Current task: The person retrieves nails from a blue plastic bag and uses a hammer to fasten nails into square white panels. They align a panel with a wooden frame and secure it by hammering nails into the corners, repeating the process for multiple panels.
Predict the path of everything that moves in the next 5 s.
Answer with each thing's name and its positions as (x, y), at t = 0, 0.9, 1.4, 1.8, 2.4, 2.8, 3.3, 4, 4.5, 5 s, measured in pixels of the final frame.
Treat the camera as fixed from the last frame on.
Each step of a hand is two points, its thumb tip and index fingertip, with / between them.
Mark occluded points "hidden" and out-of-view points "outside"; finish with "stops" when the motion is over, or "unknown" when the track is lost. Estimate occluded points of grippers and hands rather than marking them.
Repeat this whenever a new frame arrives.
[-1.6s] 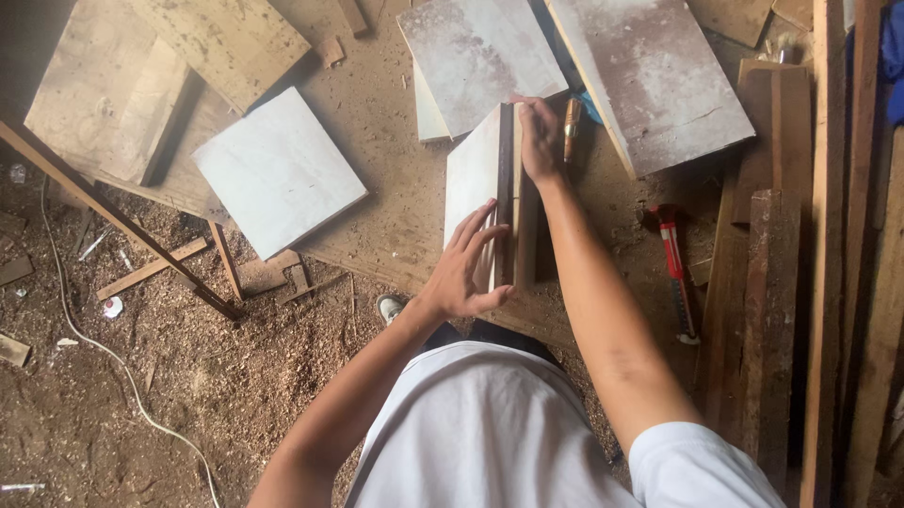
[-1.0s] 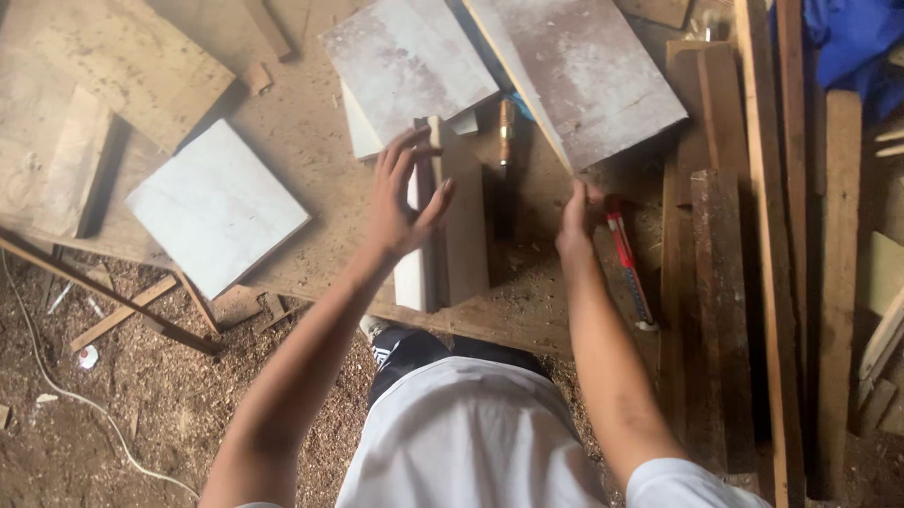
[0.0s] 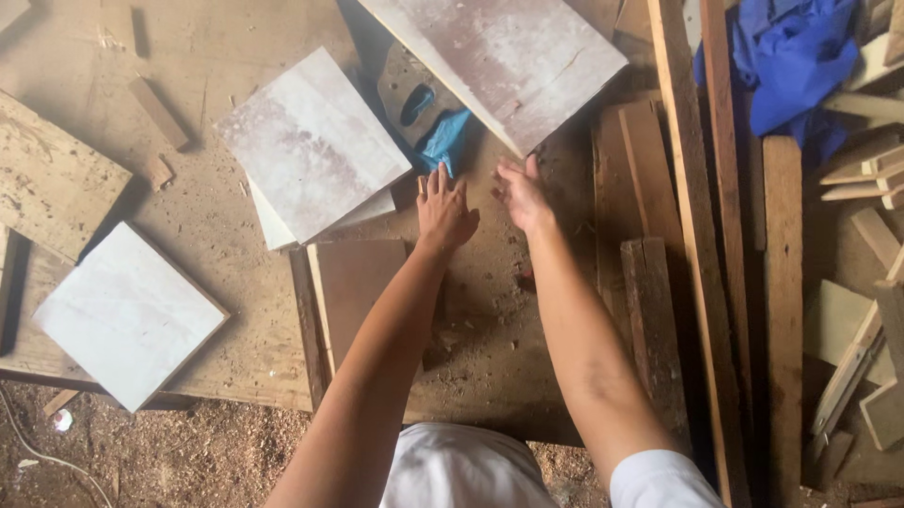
blue plastic bag: (445, 141) (444, 146) (437, 149) (449, 150) (443, 157) (445, 169) (485, 168) (494, 160) (486, 215) (508, 261)
hand saw: (395, 73) (395, 73) (395, 73) (395, 73) (386, 83) (385, 97) (413, 126) (394, 172) (389, 204) (389, 221)
left hand: (475, 213)/(460, 179) (447, 185)/(446, 191) (457, 206)/(451, 202) (438, 189)/(426, 184) (412, 153)/(404, 141) (410, 164)/(399, 137) (448, 204)/(437, 177) (431, 254)/(418, 225) (418, 285)/(413, 262) (459, 334)/(439, 296)
right hand: (499, 166)/(510, 153) (461, 199)/(463, 187) (449, 178)/(446, 181) (439, 191)/(443, 188) (444, 189)/(447, 186) (458, 204)/(454, 200) (481, 213)/(477, 218) (503, 212)/(499, 213) (495, 278)/(490, 283) (498, 318)/(500, 307)

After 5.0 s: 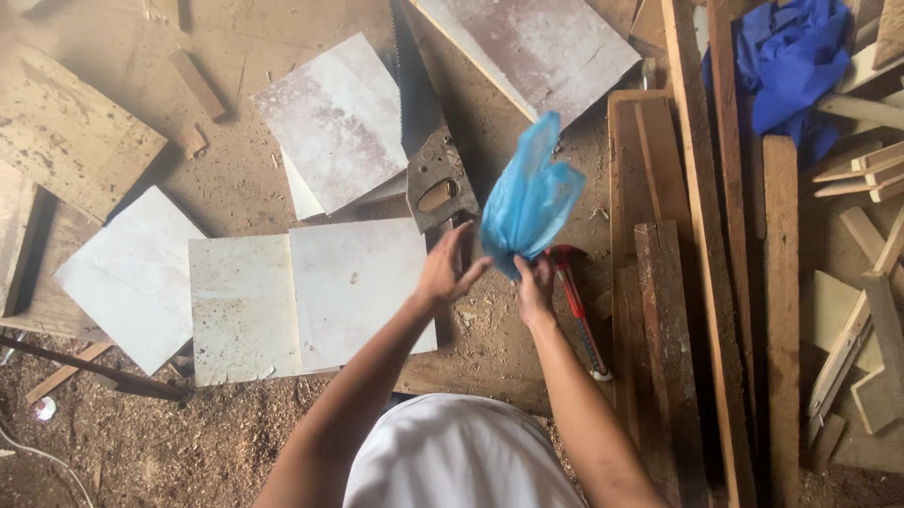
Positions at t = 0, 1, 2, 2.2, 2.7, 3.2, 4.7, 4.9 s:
blue plastic bag: (528, 200) (467, 280) (477, 256) (480, 258) (485, 267) (472, 259) (472, 266) (475, 267)
small metal nail: hidden hidden hidden hidden hidden (495, 264) (471, 283) hidden
left hand: (485, 257)/(467, 225) (461, 290)/(456, 262) (453, 281)/(451, 256) (450, 282)/(454, 258) (456, 284)/(463, 262) (440, 264)/(442, 257) (456, 302)/(446, 254) (461, 291)/(459, 277)
right hand: (516, 257)/(518, 250) (504, 297)/(499, 309) (463, 269)/(468, 256) (461, 274)/(470, 261) (474, 272)/(480, 258) (503, 267)/(493, 259) (479, 289)/(472, 277) (483, 289)/(477, 272)

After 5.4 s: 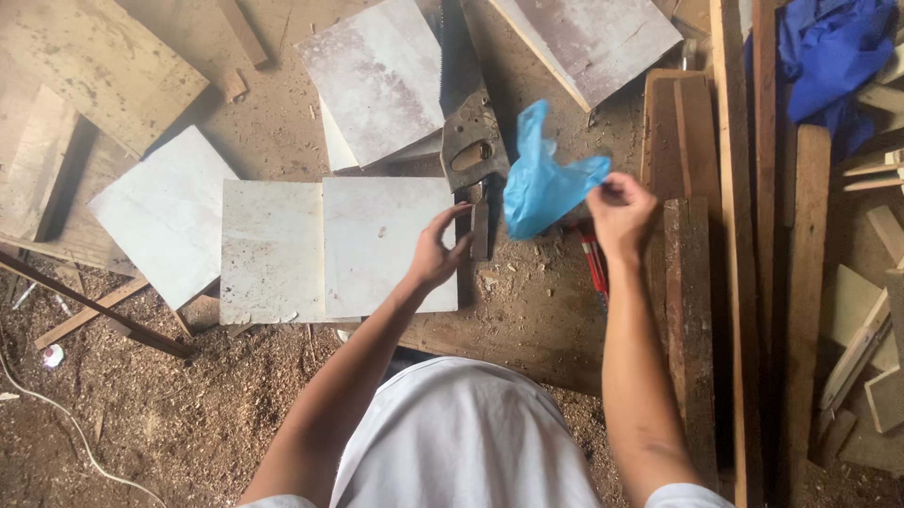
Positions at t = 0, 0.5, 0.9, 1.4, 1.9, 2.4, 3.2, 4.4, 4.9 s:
blue plastic bag: (545, 181) (643, 147) (640, 137) stops
square white panel with a central spot: (388, 246) (393, 247) (421, 250) (428, 243) (453, 290) (410, 287) (426, 278) (481, 293) (481, 293)
small metal nail: hidden hidden hidden hidden hidden hidden hidden (489, 257) (442, 231)
left hand: (470, 235)/(467, 206) (349, 238)/(315, 225) (380, 246)/(355, 229) (381, 226)/(379, 220) (405, 269)/(406, 264) (361, 260)/(358, 253) (377, 256)/(368, 244) (438, 267)/(437, 255) (422, 244)/(411, 232)
right hand: (597, 189)/(600, 186) (654, 175)/(685, 157) (534, 229)/(534, 223) (498, 255)/(498, 257) (529, 269)/(527, 274) (505, 242)/(501, 245) (500, 243)/(512, 241) (490, 253)/(497, 252) (439, 232)/(445, 230)

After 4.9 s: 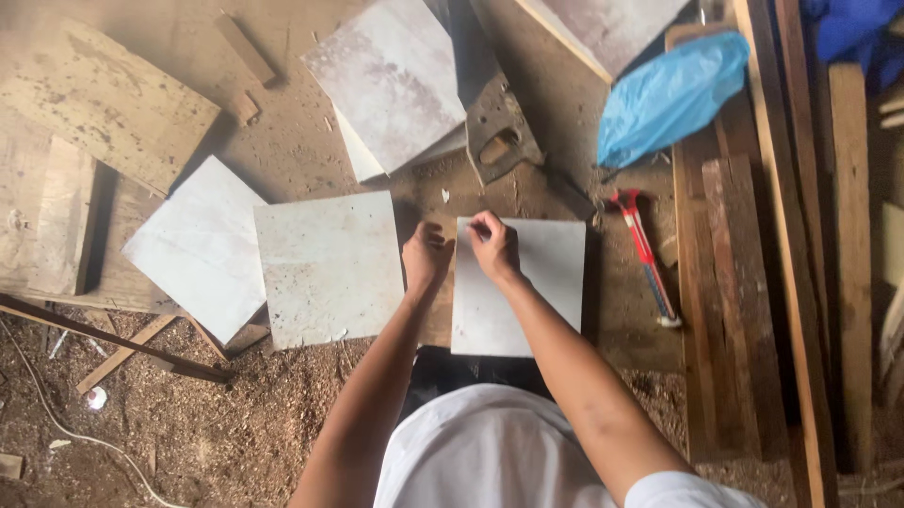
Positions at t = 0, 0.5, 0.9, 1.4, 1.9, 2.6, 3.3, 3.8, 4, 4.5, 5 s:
red claw hammer: (643, 250) (643, 250) (643, 250) (643, 250) (646, 251) (603, 252) (574, 246) (541, 248) (536, 248) (506, 247) (503, 249)
left hand: (451, 242)/(438, 231) (456, 236)/(449, 227) (462, 232)/(460, 220) (462, 230)/(460, 218) (459, 225)/(452, 222) (458, 223)/(456, 221) stops
right hand: (467, 227)/(473, 224) (467, 224)/(472, 221) (466, 228)/(468, 221) (466, 230)/(465, 219) (633, 275)/(667, 259) (589, 278)/(608, 275) (556, 270)/(566, 263) (533, 276)/(546, 266) (532, 275)/(544, 263) (519, 278)/(529, 263) (517, 280)/(526, 264)

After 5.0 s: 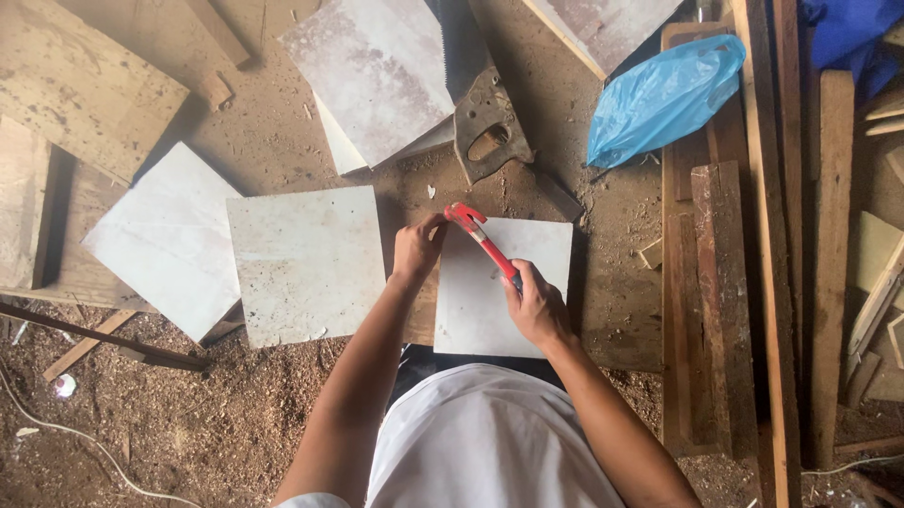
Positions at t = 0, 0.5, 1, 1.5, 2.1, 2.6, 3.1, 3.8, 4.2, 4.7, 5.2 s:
red claw hammer: (490, 248) (489, 253) (489, 253) (512, 253) (558, 257) (578, 249) (596, 307) stops
square white panel with a central spot: (503, 286) (503, 286) (503, 286) (503, 286) (503, 286) (503, 286) (499, 276) (512, 252) (497, 218) (487, 218) (485, 214)
speckled square white panel: (307, 265) (307, 265) (307, 265) (307, 265) (307, 265) (311, 258) (321, 259) (350, 256) (378, 243) (387, 239) (386, 248)
left hand: (444, 224)/(446, 219) (444, 226)/(445, 218) (446, 226)/(446, 221) (417, 230)/(413, 224) (403, 254)/(401, 243) (290, 265)/(244, 265) (295, 277)/(258, 281) (339, 255)/(302, 203) (390, 234)/(334, 165) (386, 169)/(355, 116) (381, 169)/(365, 118)
right hand: (504, 279)/(514, 263) (505, 283)/(511, 265) (504, 283)/(511, 266) (516, 276)/(528, 262) (558, 272)/(571, 267) (582, 250)/(595, 243) (538, 247)/(572, 249) (572, 193)/(577, 190) (565, 139)/(560, 137) (551, 133)/(546, 131) (553, 129)/(546, 127)

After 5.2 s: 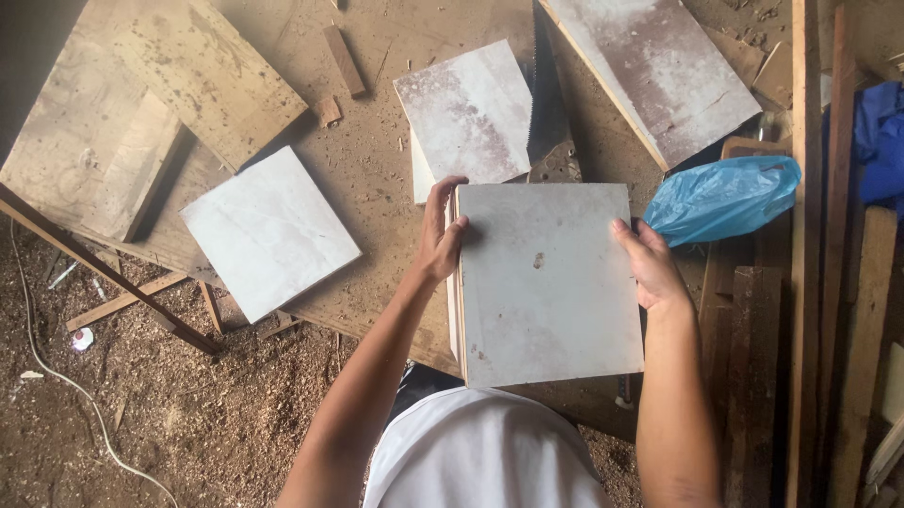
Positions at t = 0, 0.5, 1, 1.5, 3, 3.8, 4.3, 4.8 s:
square white panel with a central spot: (548, 282) (551, 280) (551, 284) (556, 277) (553, 287) (564, 298) (561, 296) (562, 291)
left hand: (466, 221)/(461, 175) (464, 217)/(468, 178) (467, 222)/(471, 181) (464, 218)/(469, 178) (476, 230)/(479, 193) (506, 274)/(494, 222) (504, 265)/(492, 221) (500, 244)/(494, 203)
right hand: (617, 223)/(609, 219) (622, 221)/(624, 218) (626, 214)/(626, 209) (625, 204)/(620, 201) (624, 239)/(622, 225) (636, 254)/(633, 233) (632, 247)/(629, 228) (632, 245)/(628, 232)

